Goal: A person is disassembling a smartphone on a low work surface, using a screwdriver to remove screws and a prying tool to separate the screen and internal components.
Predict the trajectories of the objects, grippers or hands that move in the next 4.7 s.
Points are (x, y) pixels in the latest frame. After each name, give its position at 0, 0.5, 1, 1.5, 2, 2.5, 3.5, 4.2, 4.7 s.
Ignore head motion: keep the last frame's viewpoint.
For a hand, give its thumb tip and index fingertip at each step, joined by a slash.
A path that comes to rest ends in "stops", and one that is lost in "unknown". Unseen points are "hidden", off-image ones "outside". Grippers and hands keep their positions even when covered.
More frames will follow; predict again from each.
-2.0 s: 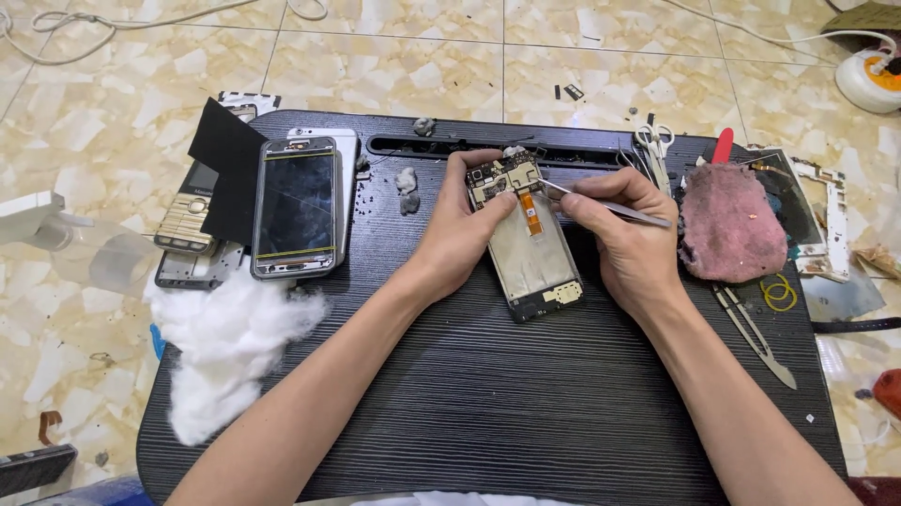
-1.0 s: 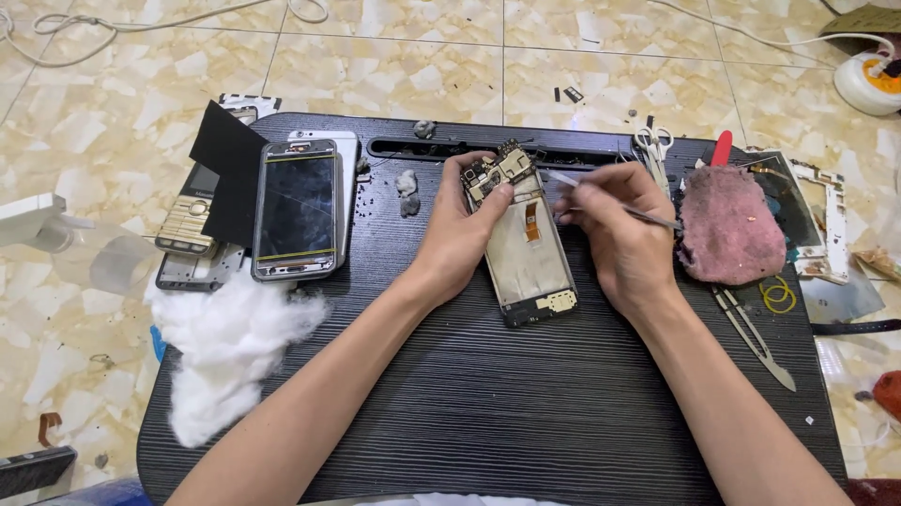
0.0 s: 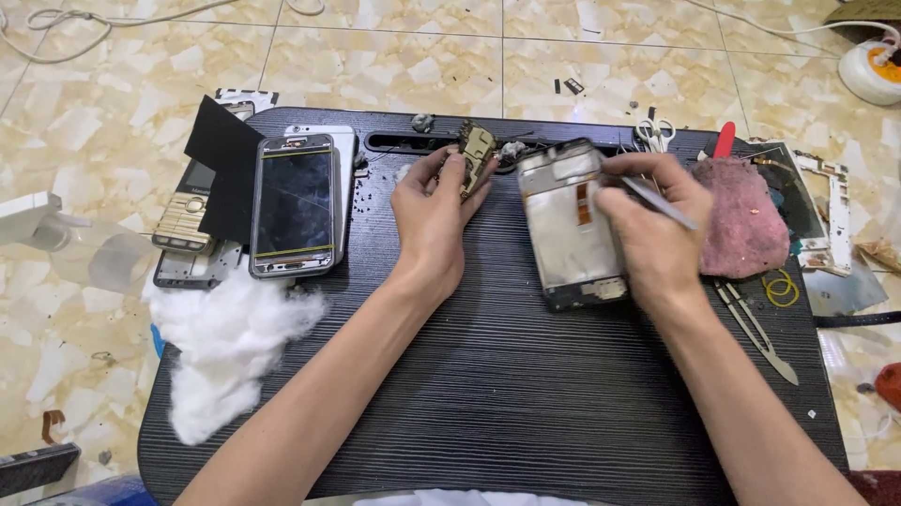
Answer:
metal tweezers: (653, 198) (715, 201) (674, 210) (658, 215) (635, 204) (593, 185) (600, 181) (607, 167) (594, 163)
phone chassis frame: (570, 228) (624, 216) (596, 231) (577, 238) (555, 220) (501, 206) (508, 197) (508, 221) (509, 236)
phone circuit board: (476, 156) (548, 184) (507, 161) (476, 143) (484, 147) (481, 147) (473, 146) stops
left hand: (461, 158)/(461, 153) (545, 187)/(536, 166) (497, 167)/(488, 136) (468, 157)/(455, 132) (478, 158)/(474, 134) (481, 172)/(479, 162) (519, 154)/(482, 128) (515, 176)/(499, 166) (515, 181)/(513, 171)
right hand: (601, 201)/(604, 168) (668, 192)/(673, 167) (633, 206)/(635, 179) (608, 214)/(613, 183) (587, 198)/(594, 168) (551, 183)/(571, 158) (584, 175)/(573, 167) (590, 164)/(597, 147) (553, 164)/(572, 149)

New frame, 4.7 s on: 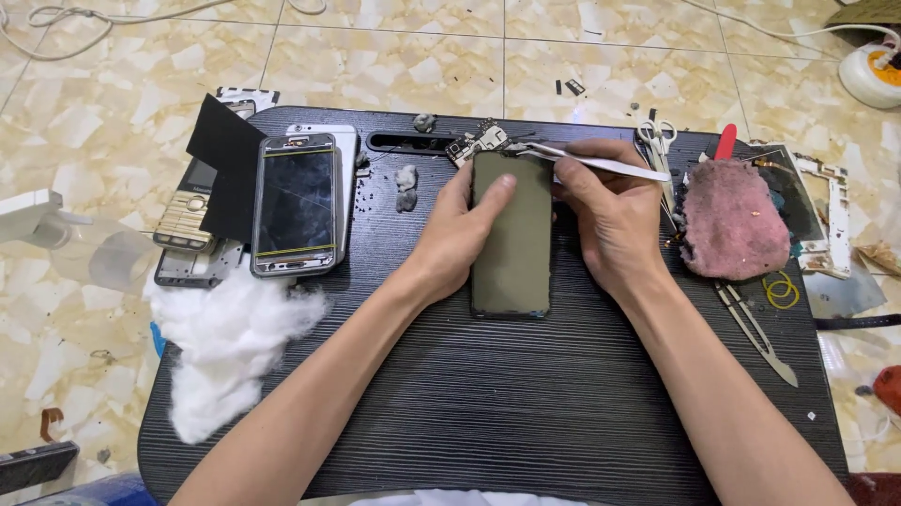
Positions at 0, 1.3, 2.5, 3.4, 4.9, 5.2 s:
metal tweezers: (597, 162) (600, 163) (625, 157) (621, 157) (607, 167) (607, 169)
phone chassis frame: (511, 235) (501, 228) (516, 204) (514, 191) (502, 168) (514, 168)
phone screen panel: (512, 235) (503, 227) (518, 203) (516, 191) hidden hidden
left hand: (518, 180)/(515, 169) (479, 149)/(522, 174) (484, 150)/(547, 190) (474, 139)/(545, 178) (534, 179)/(494, 186) (557, 224)/(489, 180)
right hand: (556, 162)/(574, 148) (555, 164)/(571, 153) (595, 143)/(607, 137) (586, 147)/(597, 139) (576, 163)/(573, 157) (560, 166)/(563, 156)

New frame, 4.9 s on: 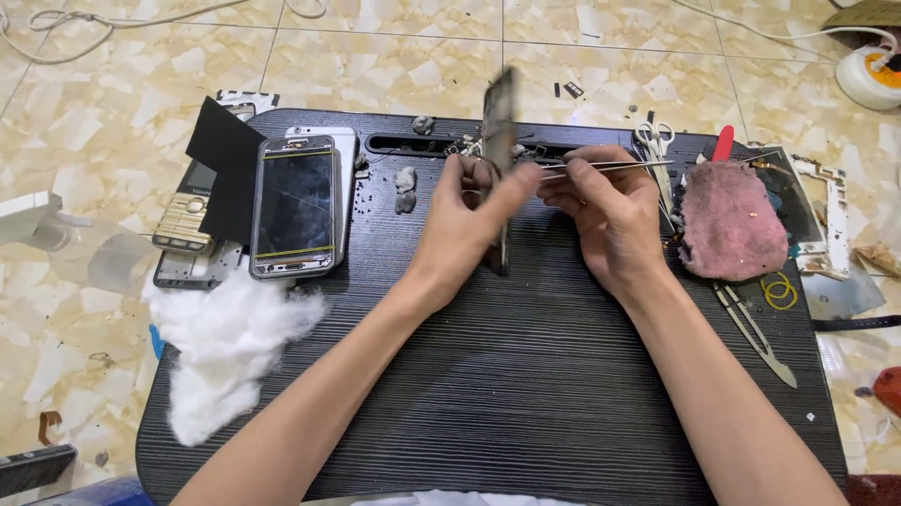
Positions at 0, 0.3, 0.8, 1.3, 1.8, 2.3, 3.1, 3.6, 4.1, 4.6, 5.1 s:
metal tweezers: (605, 167) (605, 170) (605, 168) (606, 169) (614, 158) (636, 158) (634, 157) (626, 159) (625, 155) (601, 158) (604, 161)
phone chassis frame: (500, 169) (512, 168) (512, 167) (513, 168) (508, 170) (496, 183) (500, 193) (500, 196) (496, 187) (491, 156) (484, 153)
phone screen panel: hidden hidden hidden hidden (517, 174) (499, 182) (503, 192) (503, 195) (510, 187) (518, 182) (524, 178)
left hand: (532, 180)/(493, 186) (555, 224)/(487, 180) (548, 232)/(511, 171) (542, 227)/(520, 176) (495, 168)/(514, 156) (451, 168)/(507, 163) (450, 172)/(520, 171) (453, 174)/(522, 174) (452, 171)/(508, 170) (464, 175)/(508, 172) (456, 180)/(486, 175)
right hand: (574, 163)/(572, 157) (558, 167)/(561, 156) (554, 166)/(559, 155) (557, 167)/(561, 157) (595, 149)/(594, 142) (611, 143)/(618, 138) (612, 141)/(619, 136) (598, 145)/(607, 140) (612, 143)/(611, 134) (613, 147)/(606, 141) (605, 148)/(609, 151)

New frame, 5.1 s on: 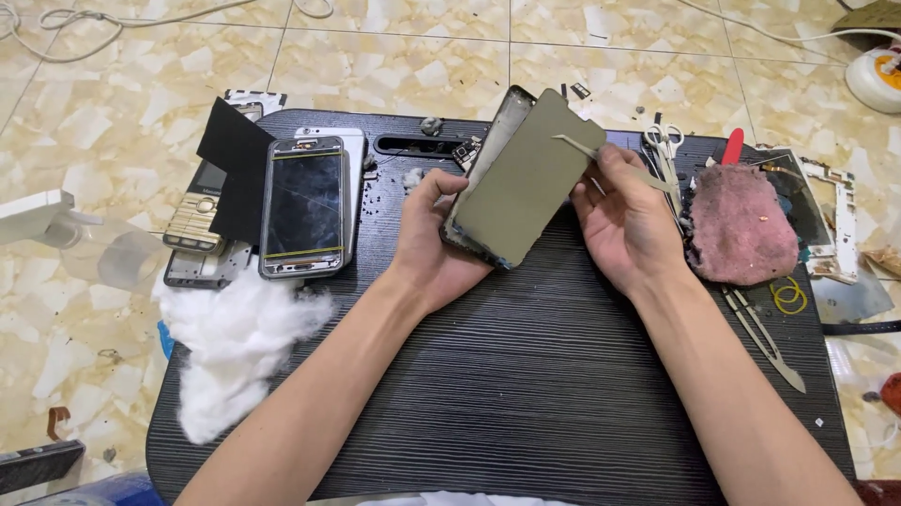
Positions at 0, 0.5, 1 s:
metal tweezers: (608, 163) (631, 141) (632, 143)
phone screen panel: (528, 180) (576, 179) (592, 196)
left hand: (460, 182)/(490, 177) (454, 172)/(477, 150) (461, 159)/(499, 148)
right hand: (609, 150)/(614, 153) (654, 133)/(661, 144) (656, 139)/(652, 143)

